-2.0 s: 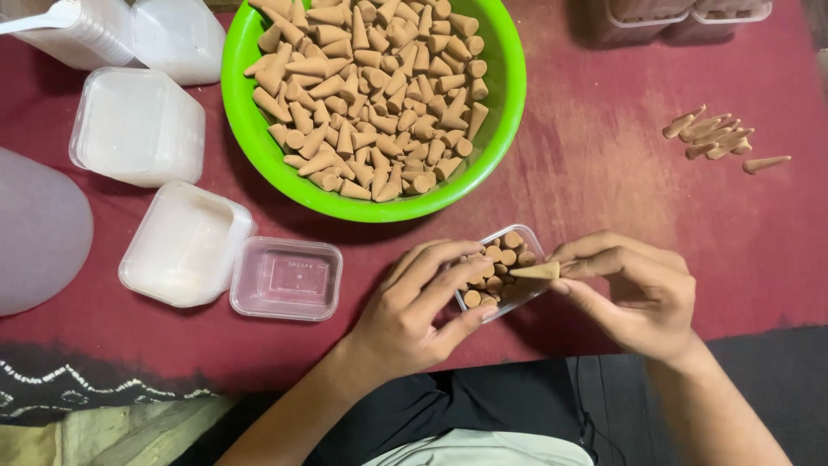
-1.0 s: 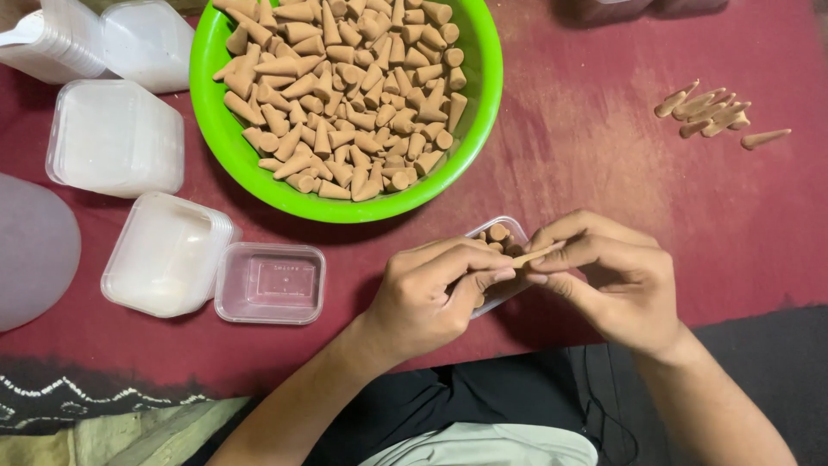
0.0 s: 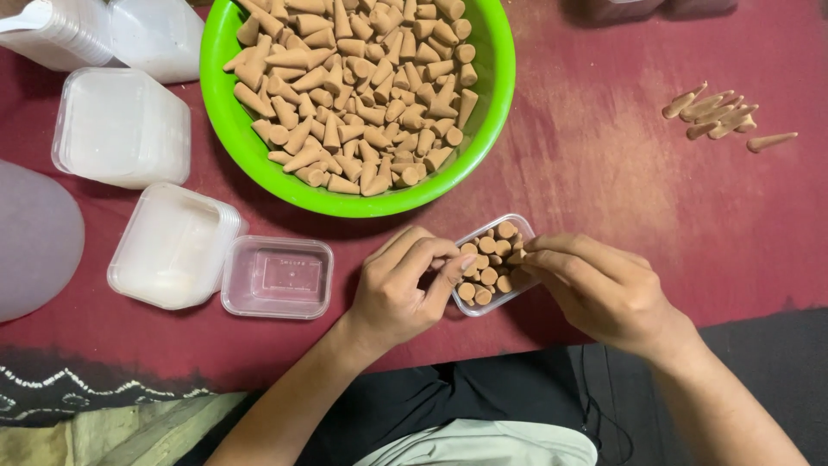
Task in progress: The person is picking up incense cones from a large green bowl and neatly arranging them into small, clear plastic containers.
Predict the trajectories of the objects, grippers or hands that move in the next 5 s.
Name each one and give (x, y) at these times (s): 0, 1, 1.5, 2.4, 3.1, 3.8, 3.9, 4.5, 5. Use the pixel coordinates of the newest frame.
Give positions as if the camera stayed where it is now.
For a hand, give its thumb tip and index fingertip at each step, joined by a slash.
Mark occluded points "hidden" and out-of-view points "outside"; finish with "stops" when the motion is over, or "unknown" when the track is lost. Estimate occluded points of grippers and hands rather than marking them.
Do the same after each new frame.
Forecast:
slim tan incense cone: hidden hidden hidden hidden (715, 131) (687, 134) (665, 161) (574, 241) (528, 240)
left hand: (472, 252)/(462, 260) (463, 253)/(468, 245) (467, 259)/(468, 247) (449, 244)/(457, 242) (448, 247)/(453, 242) (450, 246)/(455, 240) (451, 248)/(457, 239) (507, 325)/(502, 246) (498, 298)/(506, 242)
right hand: (527, 254)/(520, 252) (548, 264)/(514, 266) (542, 262)/(517, 261) (562, 247)/(540, 236) (709, 134)/(725, 118) (700, 132)/(702, 125) (684, 154)/(682, 153) (560, 249)/(564, 228) (528, 242)/(524, 232)

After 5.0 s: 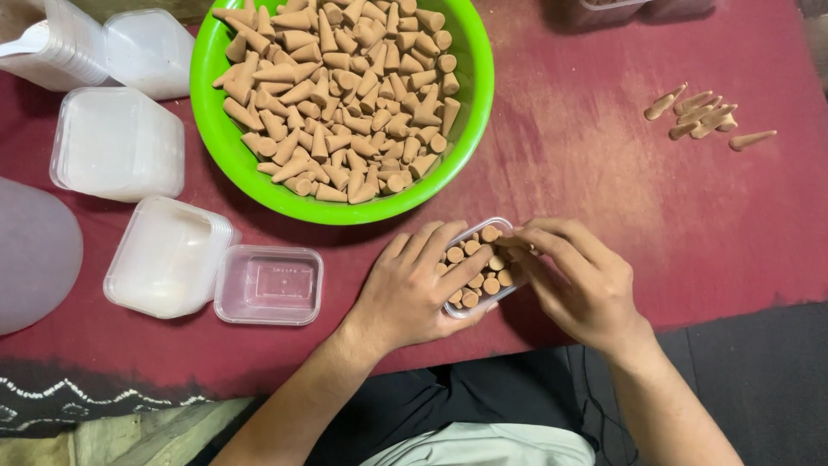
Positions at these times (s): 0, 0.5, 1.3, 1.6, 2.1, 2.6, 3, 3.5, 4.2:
slim tan incense cone: (515, 242) (508, 239) (504, 242) (502, 243) (503, 243) (501, 240) (498, 242) (499, 242) (501, 255)
left hand: (489, 300)/(495, 245) (483, 304)/(480, 231) (478, 309)/(475, 229) (481, 310)/(475, 230) (483, 312)/(468, 236) (475, 305)/(473, 231) stops
right hand: (516, 244)/(511, 234) (515, 240)/(508, 246) (509, 244)/(504, 248) (520, 243)/(507, 253) (508, 250)/(510, 237) (492, 240)/(503, 227) (498, 244)/(493, 239) (500, 244)/(499, 237) (513, 259)/(500, 260)

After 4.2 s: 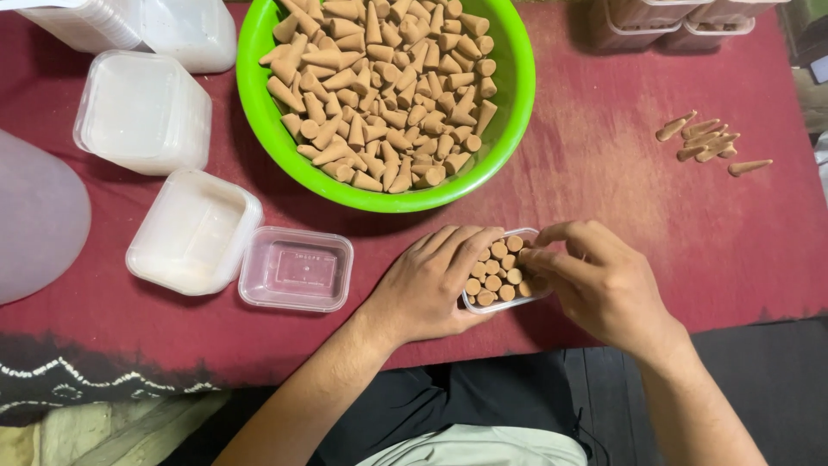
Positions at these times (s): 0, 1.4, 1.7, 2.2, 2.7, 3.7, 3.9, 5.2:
left hand: (496, 302)/(504, 228) (493, 299)/(502, 233) (493, 298)/(504, 233) (500, 317)/(508, 244) (507, 300)/(509, 274) (506, 288)/(514, 267) (507, 289)/(512, 267) (497, 281)/(501, 250)
right hand: (540, 258)/(529, 258) (540, 252)/(534, 250) (531, 250)/(523, 250) (543, 288)/(538, 269) (522, 297)/(524, 288) (519, 292)/(519, 275) (517, 291)/(520, 274) (519, 277)/(518, 260)

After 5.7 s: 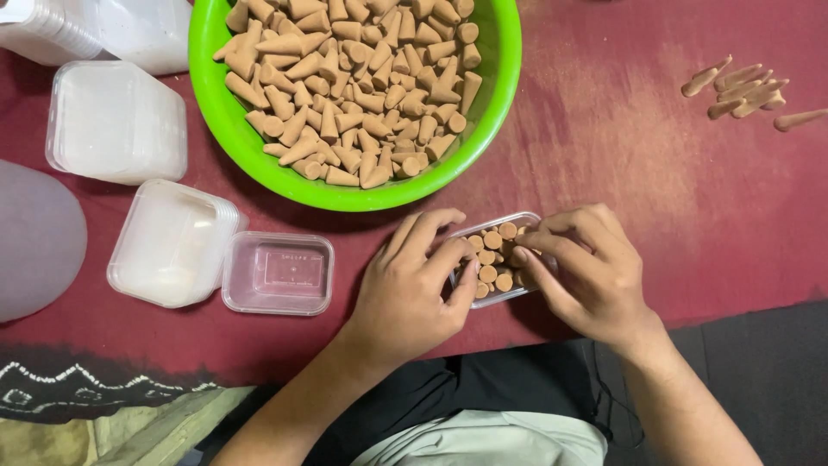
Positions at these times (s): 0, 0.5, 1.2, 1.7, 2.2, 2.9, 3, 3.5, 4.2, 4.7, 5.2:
left hand: (471, 258)/(467, 258) (467, 278)/(483, 261) (488, 302)/(494, 253) (485, 305)/(502, 257) (503, 295)/(498, 255) (519, 303)/(500, 255) (497, 274)/(497, 253) (501, 251)/(510, 234) (498, 254)/(506, 243) (512, 308)/(499, 240) (479, 294)/(473, 235)
right hand: (522, 248)/(518, 242) (514, 264)/(513, 260) (510, 273)/(507, 265) (517, 305)/(510, 252) (499, 301)/(518, 248) (506, 299)/(516, 254) (519, 284)/(515, 253) (519, 277)/(518, 258) (517, 276)/(522, 260) (520, 284)/(518, 264) (518, 290)/(526, 269)

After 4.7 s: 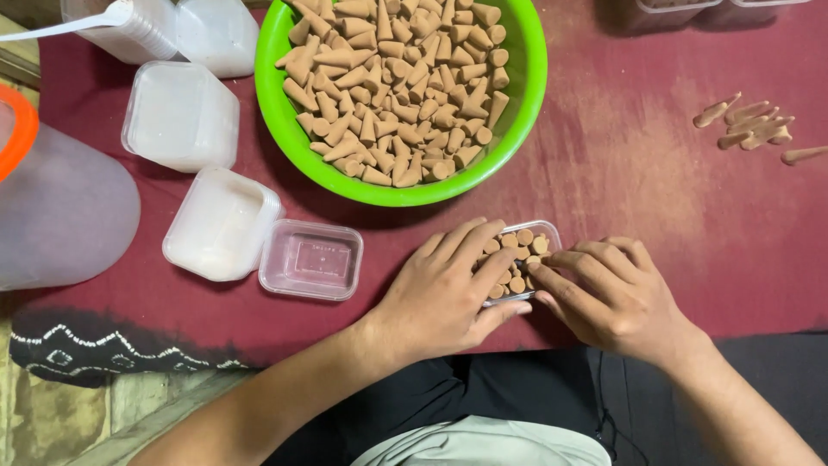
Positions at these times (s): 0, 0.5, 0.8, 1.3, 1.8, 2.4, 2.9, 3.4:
brown incense cone: hidden hidden hidden hidden hidden (372, 108) (569, 255) (574, 269)
left hand: (528, 308)/(519, 244) (497, 295)/(495, 238) (499, 293)/(505, 233) (499, 295)/(498, 228) (374, 147)/(368, 123) (377, 119)/(372, 117) (564, 245)/(576, 239) (563, 274)/(566, 263)
right hand: (536, 287)/(536, 267) (534, 293)/(543, 272) (531, 287)/(531, 271) (534, 283)/(538, 275) (540, 280)/(547, 268) (548, 286)/(550, 269) (567, 291)/(575, 249) (574, 281)/(593, 265)

